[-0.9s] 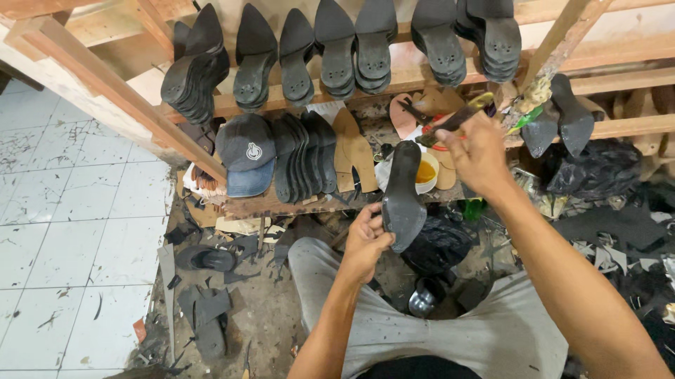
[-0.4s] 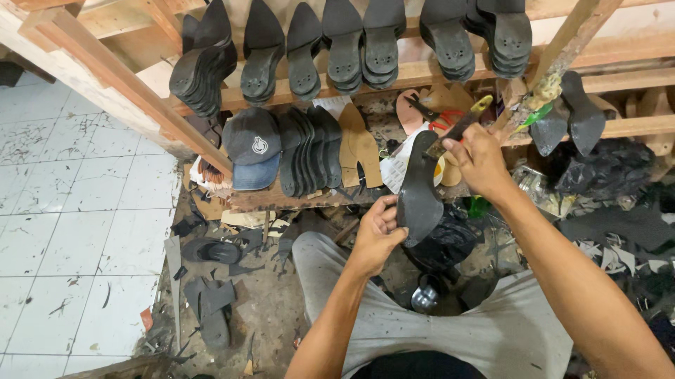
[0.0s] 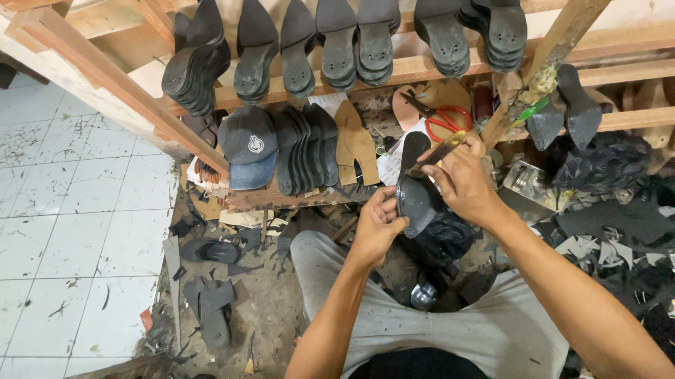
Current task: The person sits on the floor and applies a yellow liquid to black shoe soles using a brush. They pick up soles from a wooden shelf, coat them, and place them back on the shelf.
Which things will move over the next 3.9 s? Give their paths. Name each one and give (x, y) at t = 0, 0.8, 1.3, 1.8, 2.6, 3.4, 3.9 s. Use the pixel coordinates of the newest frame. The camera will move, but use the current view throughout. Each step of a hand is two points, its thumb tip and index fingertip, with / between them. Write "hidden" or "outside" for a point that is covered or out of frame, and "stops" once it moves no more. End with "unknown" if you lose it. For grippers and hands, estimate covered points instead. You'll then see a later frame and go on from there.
black shoe sole: (415, 187) (402, 177) (408, 174) (411, 180) (437, 178) (368, 211) (384, 206)
glue brush: (438, 154) (441, 176) (447, 151) (441, 149) (485, 162) (429, 146) (452, 153)
left hand: (407, 221)/(403, 190) (392, 203)/(389, 182) (400, 210)/(395, 181) (403, 212)/(399, 185) (402, 221)/(420, 205) (370, 236)/(360, 216) (384, 231)/(379, 207)
right hand: (426, 170)/(425, 161) (432, 182)/(428, 173) (436, 167)/(436, 159) (428, 163)/(431, 154) (459, 167)/(460, 142) (420, 157)/(418, 150) (445, 154)/(451, 147)

